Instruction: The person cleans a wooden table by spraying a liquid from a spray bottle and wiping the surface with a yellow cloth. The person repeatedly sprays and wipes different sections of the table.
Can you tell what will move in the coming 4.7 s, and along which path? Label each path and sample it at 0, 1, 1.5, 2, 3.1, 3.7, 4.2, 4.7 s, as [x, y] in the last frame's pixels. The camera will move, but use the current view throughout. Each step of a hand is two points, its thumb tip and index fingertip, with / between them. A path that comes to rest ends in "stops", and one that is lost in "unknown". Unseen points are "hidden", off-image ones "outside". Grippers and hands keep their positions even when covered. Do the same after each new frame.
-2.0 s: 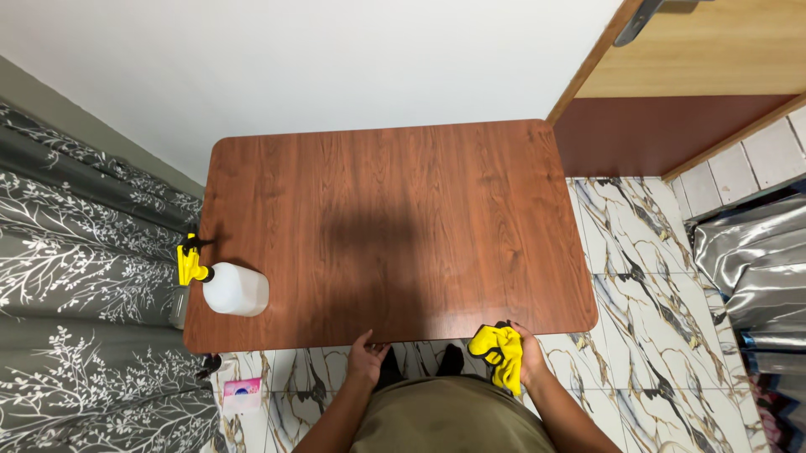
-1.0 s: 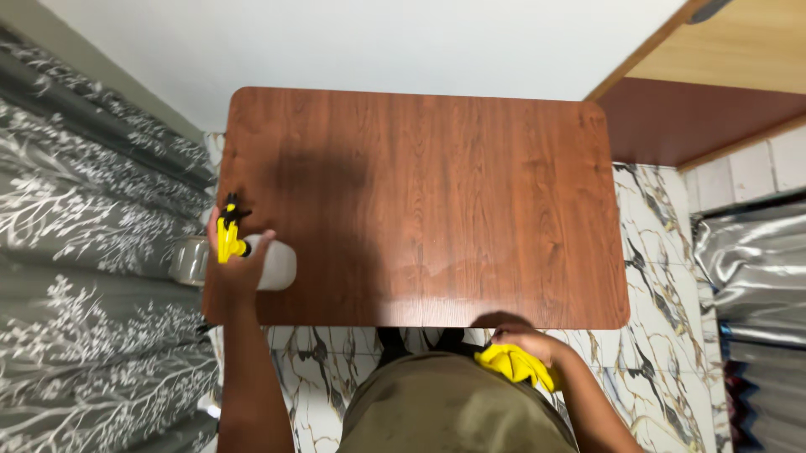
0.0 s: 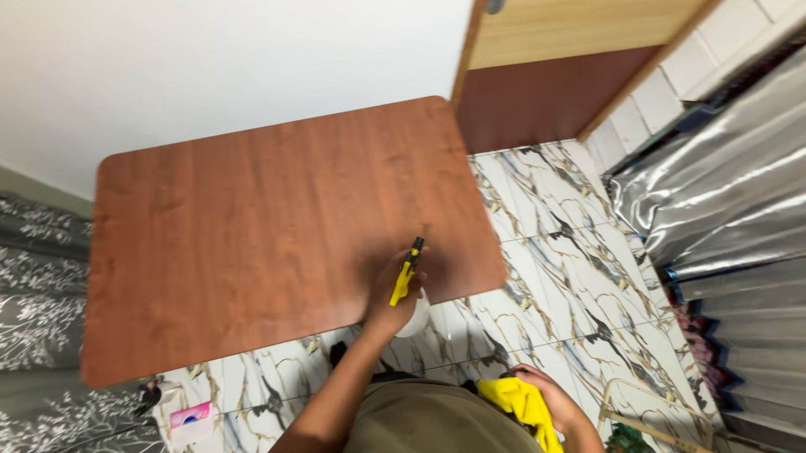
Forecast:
white spray bottle with yellow trigger: [408, 299] [566, 195] [529, 167] [498, 156] [489, 111] [448, 125] [422, 125] [426, 137]
yellow cloth: [521, 406] [602, 249] [597, 176] [570, 117] [432, 110] [446, 108] [370, 121] [303, 135]
left hand: [416, 278]/[418, 252] [582, 163]/[571, 150] [525, 132]/[514, 134] [478, 125]/[472, 132] [482, 94]/[467, 97] [439, 109]/[424, 112] [413, 113]/[397, 118] [419, 127]/[409, 137]
right hand: [518, 374]/[509, 374] [613, 223]/[595, 231] [593, 151]/[582, 163] [557, 95]/[550, 108] [428, 106]/[414, 101] [428, 107]/[417, 105] [362, 119]/[350, 116] [284, 131]/[277, 132]

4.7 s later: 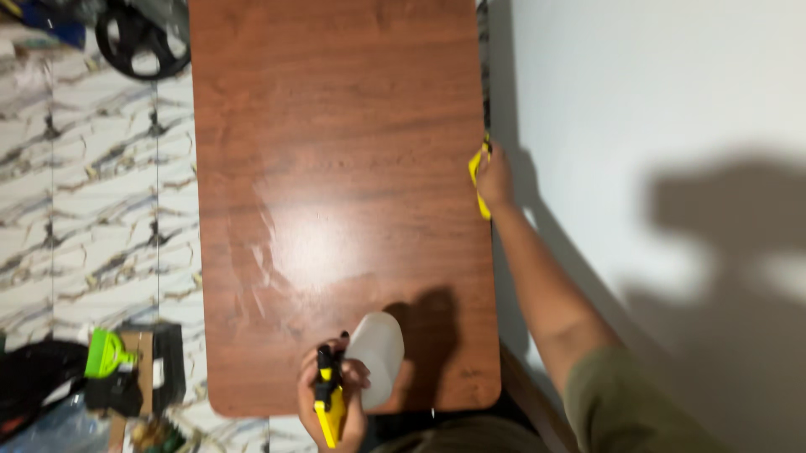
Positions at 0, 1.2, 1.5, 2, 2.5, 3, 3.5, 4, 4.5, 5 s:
white spray bottle with yellow trigger: [358, 372] outside outside outside outside outside outside outside outside outside
yellow cloth: [480, 180] [499, 377] [493, 370] [474, 362] [303, 402] [245, 353] [241, 247] [240, 164] [225, 82] outside
left hand: [356, 370]/[326, 356] outside outside outside outside outside outside outside outside outside
right hand: [484, 155]/[488, 146] [507, 353]/[513, 341] [512, 355]/[522, 343] [506, 368]/[495, 349] [325, 384]/[317, 374] [236, 365]/[229, 336] [230, 255]/[225, 226] [229, 167]/[229, 137] [216, 85]/[220, 54] outside

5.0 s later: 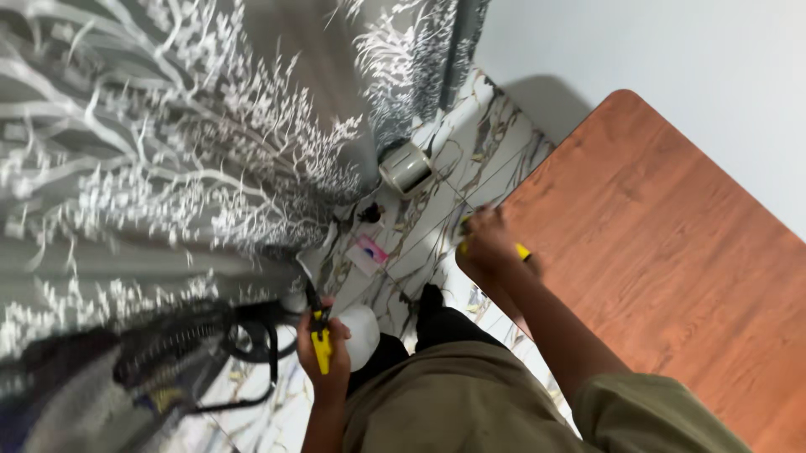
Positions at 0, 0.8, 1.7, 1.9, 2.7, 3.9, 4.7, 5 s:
white spray bottle with yellow trigger: [341, 337] [395, 180] [542, 103] [555, 92] [605, 20] [708, 33] [733, 80] [740, 69]
yellow cloth: [491, 244] [492, 247] [533, 185] [526, 190] [580, 131] [644, 176] [760, 278] [664, 212]
left hand: [336, 322]/[322, 305] [406, 171]/[409, 154] [558, 107]/[570, 96] [571, 95]/[583, 85] [618, 25]/[631, 20] [718, 43]/[726, 46] [737, 89]/[749, 92] [745, 78]/[756, 83]
right hand: [468, 244]/[471, 230] [468, 229]/[482, 206] [518, 176]/[542, 159] [511, 177]/[538, 162] [569, 117]/[596, 107] [637, 138]/[644, 143] [757, 239]/[766, 248] [659, 172]/[665, 182]

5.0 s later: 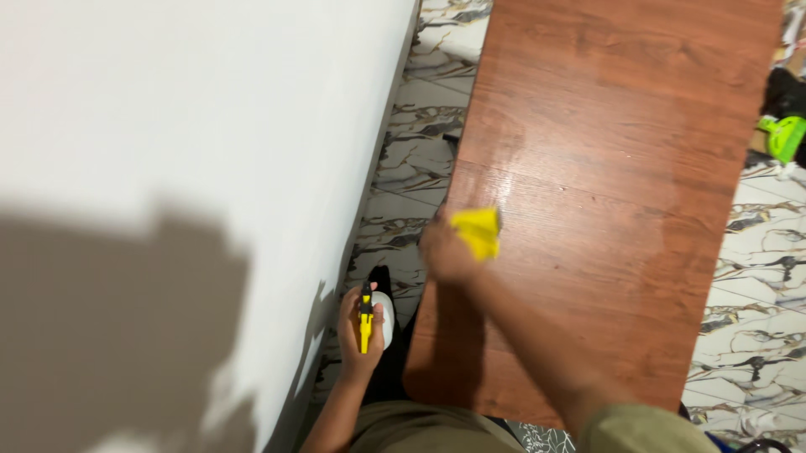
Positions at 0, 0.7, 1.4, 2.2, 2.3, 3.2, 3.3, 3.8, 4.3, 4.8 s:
white spray bottle with yellow trigger: [374, 318] [360, 384] [372, 386] [367, 385] [370, 389] [382, 395] [386, 402] [382, 405] [385, 412] [367, 446]
yellow cloth: [471, 233] [448, 388] [495, 344] [461, 348] [488, 346] [495, 370] [463, 367] [554, 405] [498, 398] [546, 389]
left hand: [377, 305]/[371, 287] [361, 363]/[352, 343] [377, 365]/[369, 344] [380, 360]/[373, 345] [384, 373]/[380, 360] [393, 372]/[384, 354] [395, 376]/[385, 360] [391, 382]/[385, 361] [392, 392]/[386, 373] [370, 421]/[365, 401]
right hand: [429, 255]/[431, 241] [472, 362]/[461, 356] [492, 367]/[505, 344] [462, 370]/[466, 347] [471, 365]/[477, 343] [492, 374]/[496, 359] [473, 375]/[473, 360] [538, 405]/[549, 394] [519, 409]/[526, 400] [542, 396]/[547, 393]

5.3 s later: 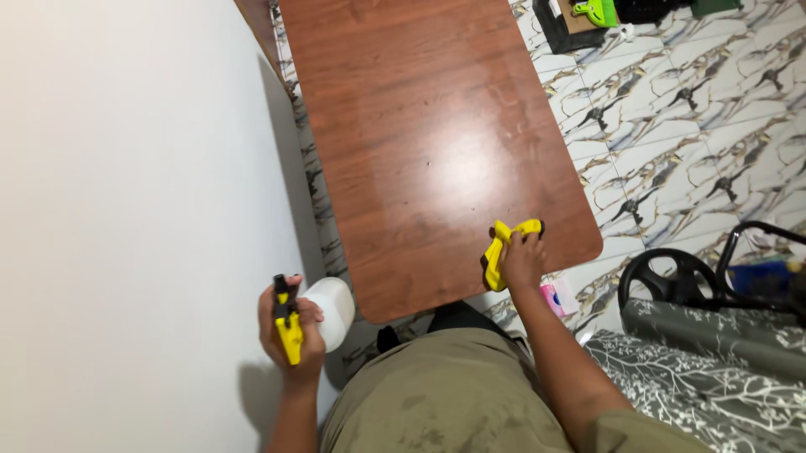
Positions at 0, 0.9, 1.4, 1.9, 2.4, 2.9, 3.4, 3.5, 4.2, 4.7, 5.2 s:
white spray bottle with yellow trigger: [311, 318] [391, 252] [363, 277] [312, 297] [285, 314] [290, 321] [309, 323] [310, 317] [323, 302] [425, 265] [514, 207]
yellow cloth: [506, 248] [489, 246] [503, 250] [453, 248] [456, 238] [393, 274] [413, 243] [432, 225] [462, 272] [525, 256] [558, 209]
left hand: [304, 300]/[290, 284] [387, 238]/[376, 224] [352, 258]/[339, 244] [304, 279]/[288, 267] [280, 298]/[267, 287] [287, 301]/[275, 290] [312, 301]/[295, 286] [314, 303]/[298, 288] [311, 286]/[293, 273] [418, 249]/[405, 231] [502, 196]/[480, 183]
right hand: [498, 252]/[505, 244] [497, 260]/[497, 243] [498, 255]/[499, 240] [464, 256]/[464, 238] [445, 246]/[451, 223] [403, 276]/[402, 255] [413, 250]/[412, 228] [423, 238]/[426, 216] [472, 281]/[475, 262] [528, 267]/[532, 255] [545, 227]/[543, 204]

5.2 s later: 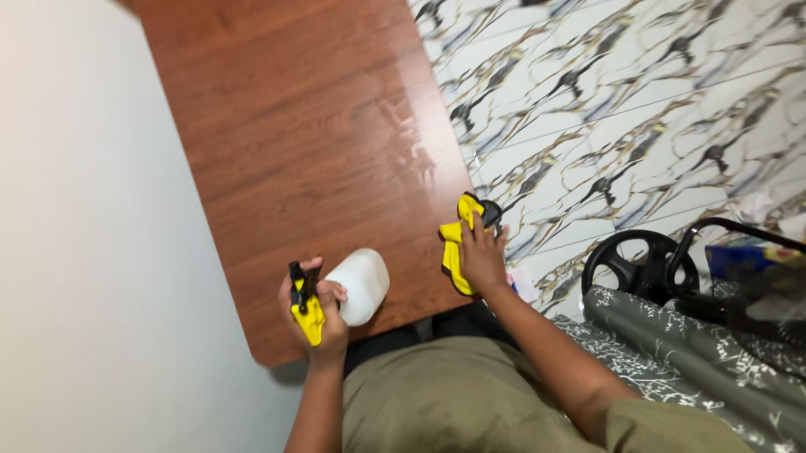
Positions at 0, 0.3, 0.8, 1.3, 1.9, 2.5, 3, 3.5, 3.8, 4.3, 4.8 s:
white spray bottle with yellow trigger: [343, 293] [337, 298] [339, 290] [483, 222] [618, 113] outside outside outside outside outside outside
yellow cloth: [465, 239] [450, 232] [485, 209] [567, 208] [656, 112] outside outside outside outside outside outside
left hand: [324, 285]/[304, 268] [328, 287]/[312, 273] [330, 280]/[311, 267] [478, 202]/[463, 184] [627, 94]/[616, 74] unknown
right hand: [450, 259]/[449, 233] [449, 248]/[448, 223] [495, 201]/[495, 195] [578, 189]/[573, 188] [660, 93]/[642, 92] unknown

